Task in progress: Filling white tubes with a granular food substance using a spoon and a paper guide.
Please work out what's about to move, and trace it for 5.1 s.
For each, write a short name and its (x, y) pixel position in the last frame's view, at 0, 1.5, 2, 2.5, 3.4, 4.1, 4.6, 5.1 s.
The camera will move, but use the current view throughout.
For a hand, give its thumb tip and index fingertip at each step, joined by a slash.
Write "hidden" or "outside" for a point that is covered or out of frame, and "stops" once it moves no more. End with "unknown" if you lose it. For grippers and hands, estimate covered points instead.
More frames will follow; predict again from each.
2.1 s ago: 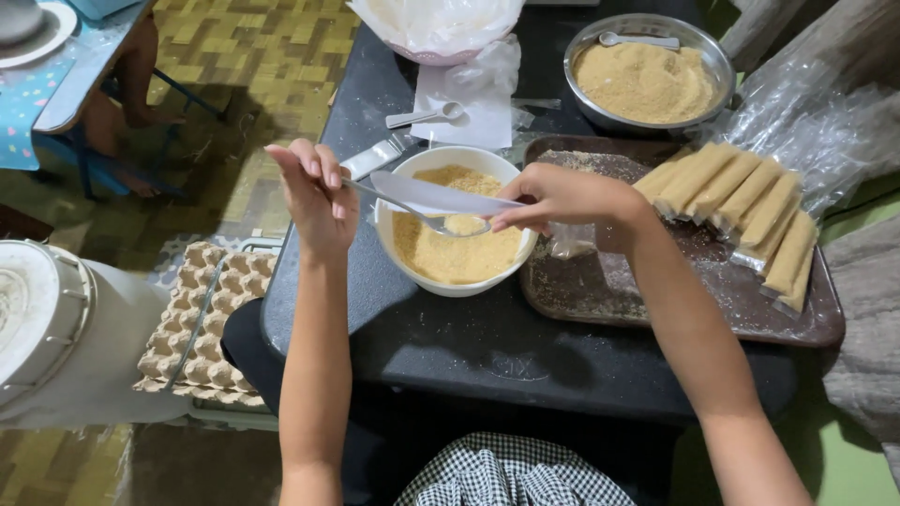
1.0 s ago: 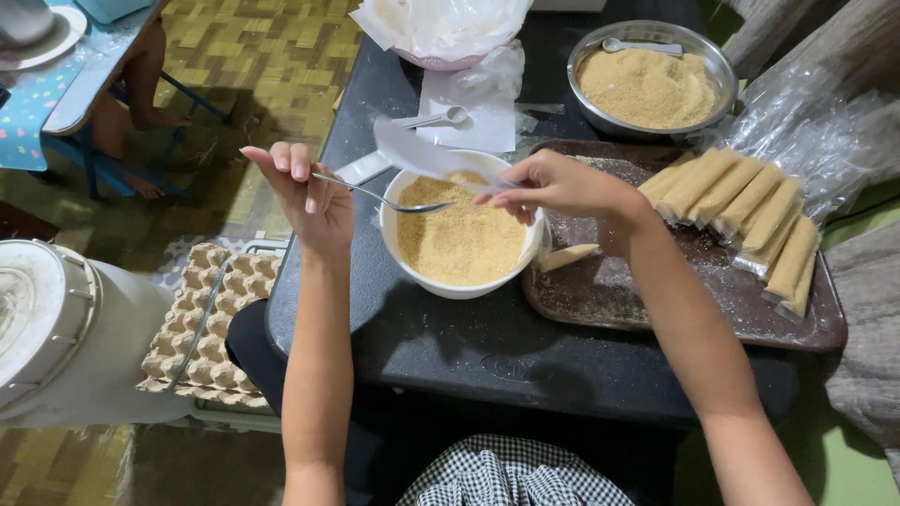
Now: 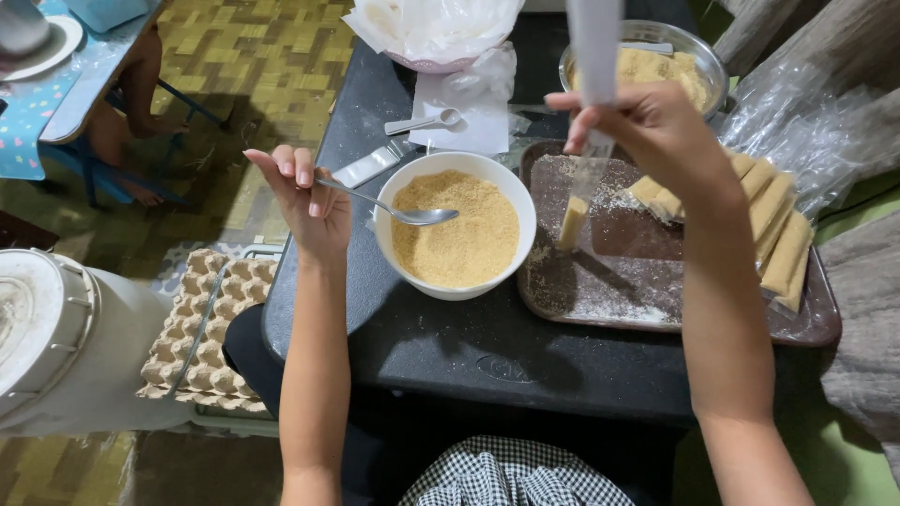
metal spoon: (387, 207) (472, 201) (476, 198) (464, 196) (410, 220) stops
folded white paper guide: (595, 49) hidden outside (897, 98) (427, 187) (480, 215) (500, 180) (563, 174)
clear plastic tube bag: (581, 197) (786, 251) stops
left hand: (253, 161)/(292, 179) (356, 145)/(391, 175) (357, 150)/(392, 177) (369, 152)/(396, 176) (340, 141)/(373, 154) (383, 205)/(376, 210) (371, 169)/(375, 166) (334, 139)/(344, 146)

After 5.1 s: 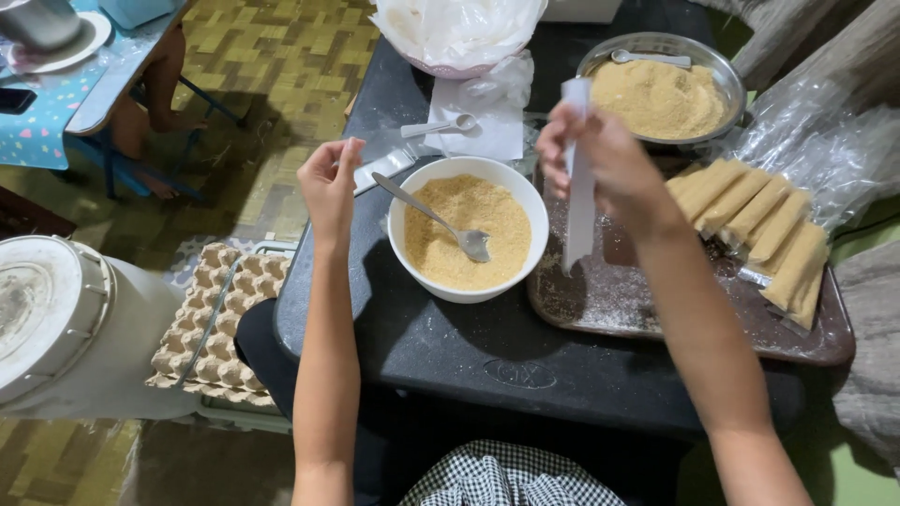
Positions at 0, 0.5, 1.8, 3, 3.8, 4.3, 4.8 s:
folded white paper guide: (579, 180) (533, 217) (530, 183) (554, 174) (543, 173) (530, 184) (380, 109)
clear plastic tube bag: hidden hidden (588, 253) (620, 236) (580, 243) (535, 312) (580, 255)
left hand: (355, 138)/(364, 145) (435, 184)/(431, 187) (522, 276)/(527, 277) (472, 187)/(449, 154) (506, 211)/(509, 163) (534, 199)/(537, 171) (324, 67)/(329, 51)
right hand: (563, 114)/(553, 134) (485, 158)/(469, 147) (493, 218)/(478, 178) (527, 212)/(515, 190) (499, 219)/(493, 217) (497, 226)/(512, 229) (520, 199)/(529, 197)

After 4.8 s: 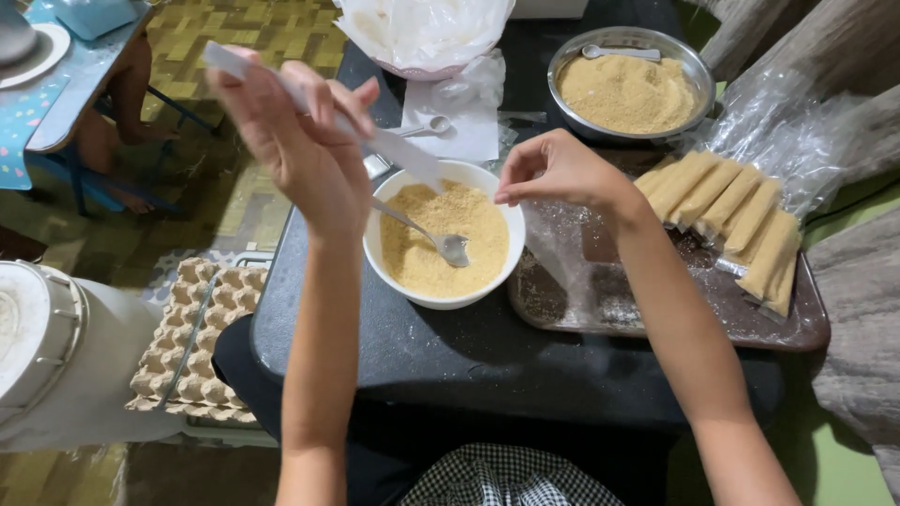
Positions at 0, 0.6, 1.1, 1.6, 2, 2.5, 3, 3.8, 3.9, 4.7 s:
folded white paper guide: (337, 119) (411, 169) (415, 169) (413, 186) (410, 182) (413, 193) (424, 195) (435, 165) (443, 165) (468, 141)
clear plastic tube bag: (557, 256) (582, 272) (574, 254) (572, 246) (578, 230) (574, 232) (579, 234) (580, 228) (584, 231) (568, 243)
left hand: (274, 79)/(279, 61) (463, 161)/(470, 153) (463, 170)/(473, 163) (464, 182)/(474, 178) (451, 170)/(453, 165) (452, 175)/(456, 171) (465, 202)/(477, 176) (456, 178)/(459, 174) (468, 182)/(468, 175) (351, 135)/(361, 139)
right hand: (494, 202)/(503, 199) (496, 207)/(499, 205) (499, 203)/(502, 199) (498, 193)/(499, 190) (496, 194)/(497, 194) (493, 200)/(491, 194) (488, 201)/(488, 196) (481, 192)/(485, 206) (481, 194)/(480, 206) (495, 187)/(488, 188)

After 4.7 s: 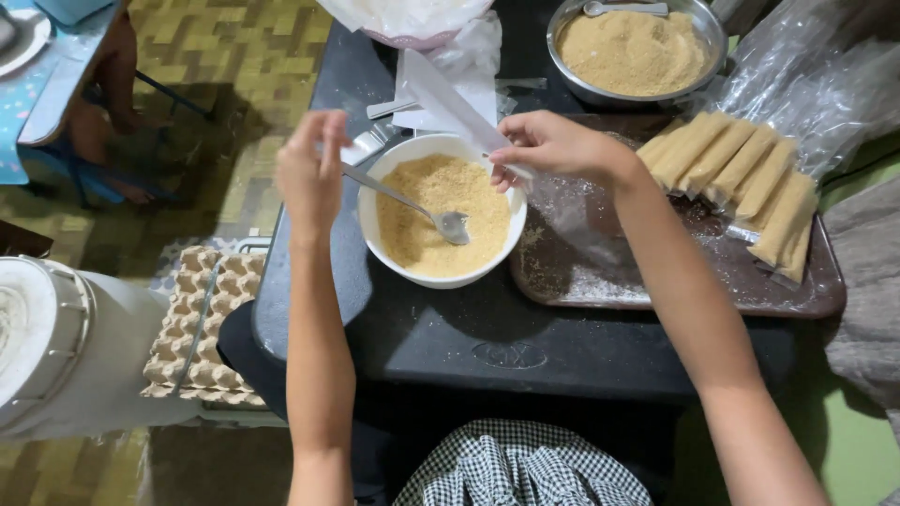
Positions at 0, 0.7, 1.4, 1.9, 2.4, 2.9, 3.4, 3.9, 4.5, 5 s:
metal spoon: (402, 200) (385, 168) (402, 198) (393, 176) (392, 176) (376, 178) (363, 174) (375, 189) (376, 195) (377, 197)
folded white paper guide: (461, 114) (459, 142) (450, 163) (441, 183) (438, 190) (440, 183) (440, 180) (445, 174) (450, 122) (448, 101)
clear plastic tube bag: (570, 218) (575, 223) (576, 225) (572, 227) (573, 225) (572, 224) (570, 223) (568, 223) (560, 217) (546, 213)
left hand: (337, 112)/(349, 117) (320, 133)/(358, 145) (344, 132)/(370, 156) (284, 123)/(318, 136) (289, 122)/(324, 137) (255, 122)/(293, 139) (234, 125)/(275, 140) (246, 127)/(288, 149) (253, 128)/(288, 150) (254, 128)/(290, 151)
right hand: (492, 161)/(485, 163) (486, 141)/(503, 185) (479, 174)/(483, 197) (474, 221)/(455, 190) (480, 208)/(454, 194) (477, 214)/(468, 213) (472, 214)/(469, 215) (478, 207)/(481, 210) (478, 183)/(484, 180) (472, 156)/(480, 166)

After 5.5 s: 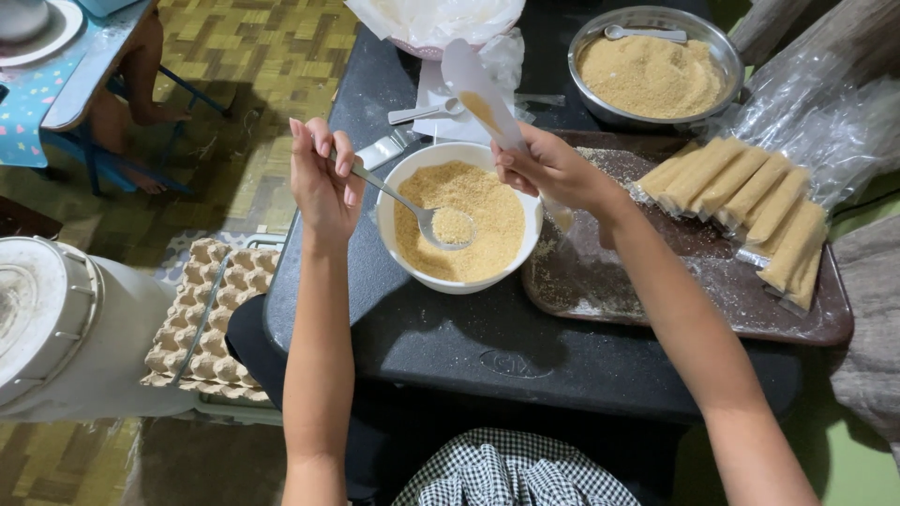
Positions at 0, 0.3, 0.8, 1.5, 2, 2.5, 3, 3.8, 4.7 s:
metal spoon: (401, 200) (400, 201) (400, 199) (391, 186) (370, 171) (351, 178) (351, 180) (356, 182) (364, 185)
folded white paper guide: (484, 100) (470, 106) (452, 206) (449, 198) (449, 186) (457, 143) (466, 125) (490, 98) (617, 47)
clear plastic tube bag: (561, 221) (579, 238) (592, 257) (592, 258) (591, 257) (583, 250) (575, 246) (567, 239) (587, 204)
left hand: (290, 126)/(322, 150) (287, 129)/(322, 149) (283, 138)/(321, 151) (266, 137)/(306, 148) (249, 143)/(283, 144) (241, 148)/(268, 148) (242, 149)/(270, 150) (246, 148)/(274, 151) (251, 144)/(286, 155)
right hand: (499, 153)/(501, 167) (500, 166)/(499, 179) (489, 228)/(472, 217) (485, 220)/(485, 232) (486, 213)/(497, 225) (490, 187)/(489, 197) (486, 178)/(495, 189) (500, 162)/(499, 169) (586, 115)/(580, 133)

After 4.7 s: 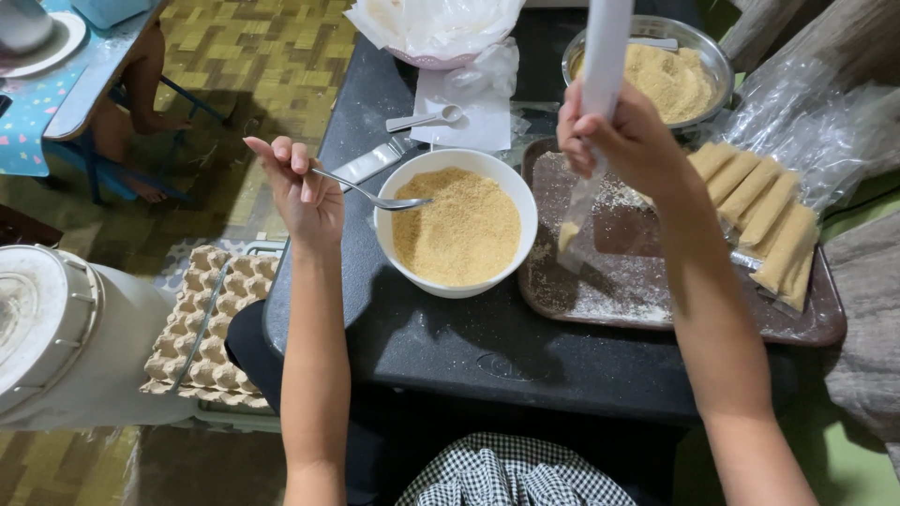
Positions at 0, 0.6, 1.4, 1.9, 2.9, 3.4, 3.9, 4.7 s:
metal spoon: (361, 191) (384, 194) (430, 214) (424, 222) (412, 197) (421, 207) (414, 200) (396, 191)
folded white paper guide: (605, 56) (665, 44) (511, 152) (461, 190) (463, 204) (467, 215) (468, 207) (462, 202)
clear plastic tube bag: (579, 208) (622, 225) (612, 242) (580, 249) (586, 264) (590, 273) (581, 265) (577, 258)
left hand: (252, 152)/(286, 162) (263, 147)/(302, 158) (383, 161)/(407, 187) (340, 148)/(369, 175) (291, 146)/(329, 161) (306, 145)/(344, 165) (298, 140)/(335, 158) (282, 140)/(319, 153)
right hand: (577, 122)/(571, 139) (635, 115)/(628, 127) (548, 190)/(529, 162) (498, 220)/(495, 220) (496, 241)/(480, 216) (493, 243)/(496, 243) (493, 240)/(498, 246) (497, 226)/(492, 225)

